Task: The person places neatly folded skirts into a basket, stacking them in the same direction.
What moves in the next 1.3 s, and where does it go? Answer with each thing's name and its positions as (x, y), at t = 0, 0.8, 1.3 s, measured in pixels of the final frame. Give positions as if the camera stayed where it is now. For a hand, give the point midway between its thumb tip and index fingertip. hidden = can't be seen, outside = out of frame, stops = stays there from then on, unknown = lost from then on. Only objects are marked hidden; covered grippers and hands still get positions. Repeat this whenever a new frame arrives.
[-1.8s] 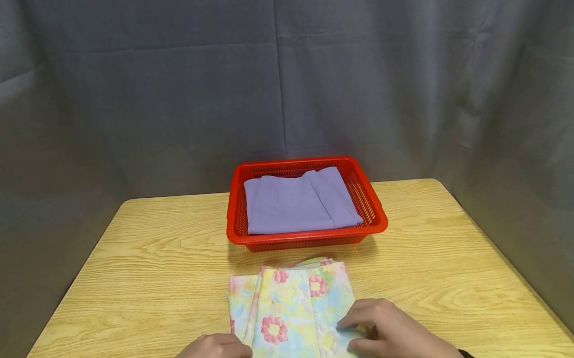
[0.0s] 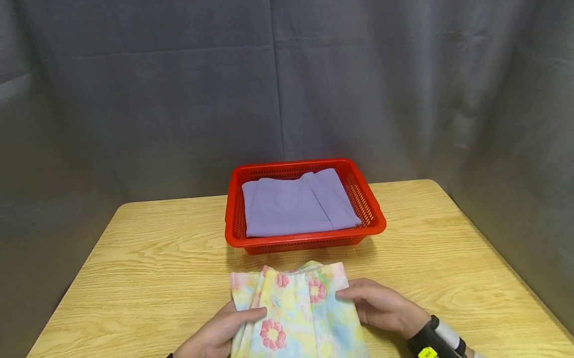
right hand: (330, 288) (331, 293) (341, 294)

